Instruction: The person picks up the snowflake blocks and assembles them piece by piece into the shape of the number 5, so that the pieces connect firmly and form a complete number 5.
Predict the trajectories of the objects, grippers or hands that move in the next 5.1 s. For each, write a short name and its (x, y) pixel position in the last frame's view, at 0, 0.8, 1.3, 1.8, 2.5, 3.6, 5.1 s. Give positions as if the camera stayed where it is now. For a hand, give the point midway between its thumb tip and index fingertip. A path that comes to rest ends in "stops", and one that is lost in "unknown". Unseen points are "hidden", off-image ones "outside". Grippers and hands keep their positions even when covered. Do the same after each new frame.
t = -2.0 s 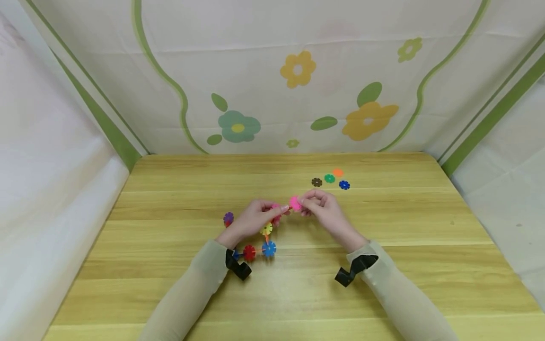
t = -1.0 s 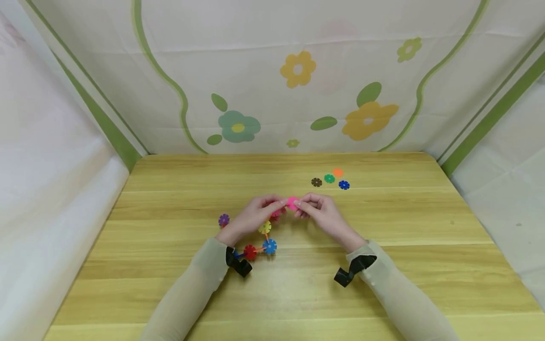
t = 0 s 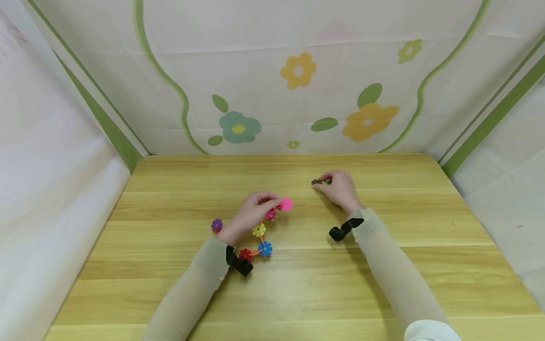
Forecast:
brown snowflake block: (316, 182) (297, 205) (297, 207) (295, 207) (293, 206) (287, 202) (286, 201)
green snowflake block: (330, 179) (330, 179) (330, 179) (330, 179) (330, 179) (329, 179) (296, 200)
right hand: (317, 184) (300, 210) (300, 212) (297, 213) (292, 213) (331, 180) (300, 201)

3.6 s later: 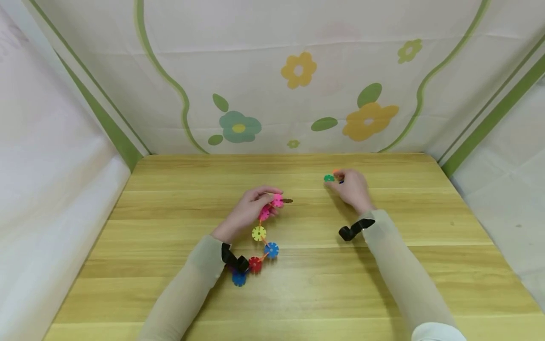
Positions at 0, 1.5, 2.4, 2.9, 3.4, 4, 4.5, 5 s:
multicolored snowflake block chain: (259, 233) (258, 234) (256, 239) (255, 238) (257, 241) (263, 241) (259, 243) (255, 245)
pink snowflake block: (278, 201) (277, 201) (274, 200) (271, 200) (273, 202) (279, 205) (274, 208) (269, 210)
green snowflake block: (329, 178) (297, 199) (295, 201) (295, 201) (292, 203) (294, 200) (290, 201) (285, 200)
left hand: (277, 195) (278, 198) (285, 203) (284, 205) (287, 207) (283, 198) stops
right hand: (331, 179) (300, 200) (298, 201) (297, 201) (294, 204) (298, 197) (294, 198) (325, 180)

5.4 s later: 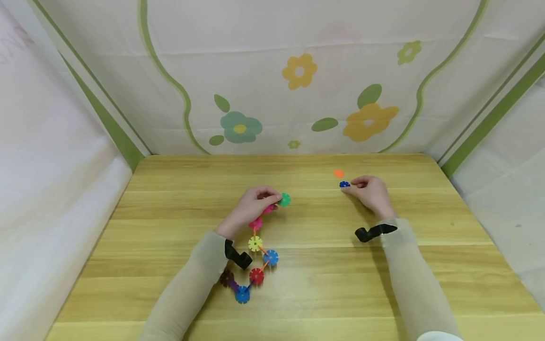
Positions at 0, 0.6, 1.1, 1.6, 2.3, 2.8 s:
multicolored snowflake block chain: (255, 243) (255, 244) (255, 244) (255, 247) (264, 251) (288, 254)
dark blue snowflake block: (344, 185) (336, 179) (298, 202) (294, 204) (294, 199) (293, 199)
right hand: (349, 186) (339, 183) (301, 207) (297, 208) (296, 203) (296, 202)

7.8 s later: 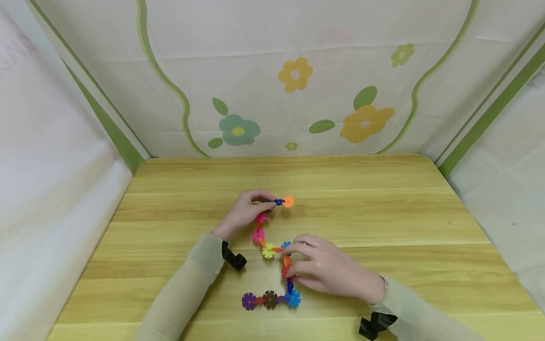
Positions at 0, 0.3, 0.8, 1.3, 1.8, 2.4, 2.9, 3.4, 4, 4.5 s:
multicolored snowflake block chain: (269, 250) (268, 251) (266, 247) (273, 225) (287, 204) (288, 211) (285, 213) (276, 192) (277, 187) (298, 189)
pink snowflake block: (261, 219) (260, 218) (259, 219) hidden hidden (275, 242) hidden hidden (276, 224) (302, 218)
brown snowflake block: hidden hidden hidden hidden (282, 225) (283, 244) (280, 242) hidden hidden hidden
green snowflake block: hidden hidden hidden (275, 209) hidden hidden hidden hidden (265, 226) (289, 225)
dark blue snowflake block: (279, 202) (279, 203) (277, 204) (283, 207) (296, 224) (292, 239) (290, 237) hidden hidden hidden
orange snowflake block: (289, 202) (289, 203) (287, 205) (291, 207) (306, 223) (300, 234) (296, 232) hidden hidden hidden
left hand: (275, 204) (274, 205) (273, 205) (274, 206) (277, 217) (288, 205) (290, 212) (277, 196) (279, 195) (298, 212)
right hand: (289, 281) (283, 282) (283, 277) (299, 236) (320, 188) (318, 178) (315, 178) (309, 182) (320, 161) (335, 144)

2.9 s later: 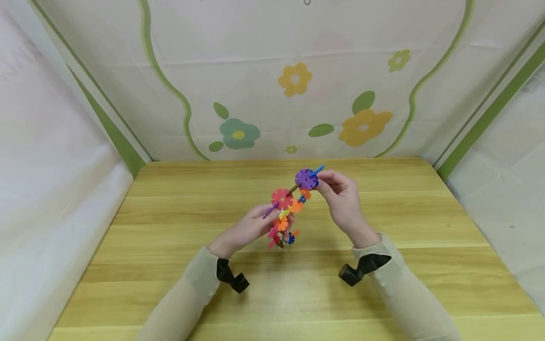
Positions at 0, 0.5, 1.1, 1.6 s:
multicolored snowflake block chain: (285, 214) (277, 194) (278, 189) (298, 191)
pink snowflake block: hidden hidden (276, 226) (302, 219)
green snowflake block: hidden hidden (266, 227) (290, 226)
left hand: (290, 214) (277, 198) (279, 197) (298, 213)
right hand: (315, 180) (309, 184) (319, 163) (334, 146)

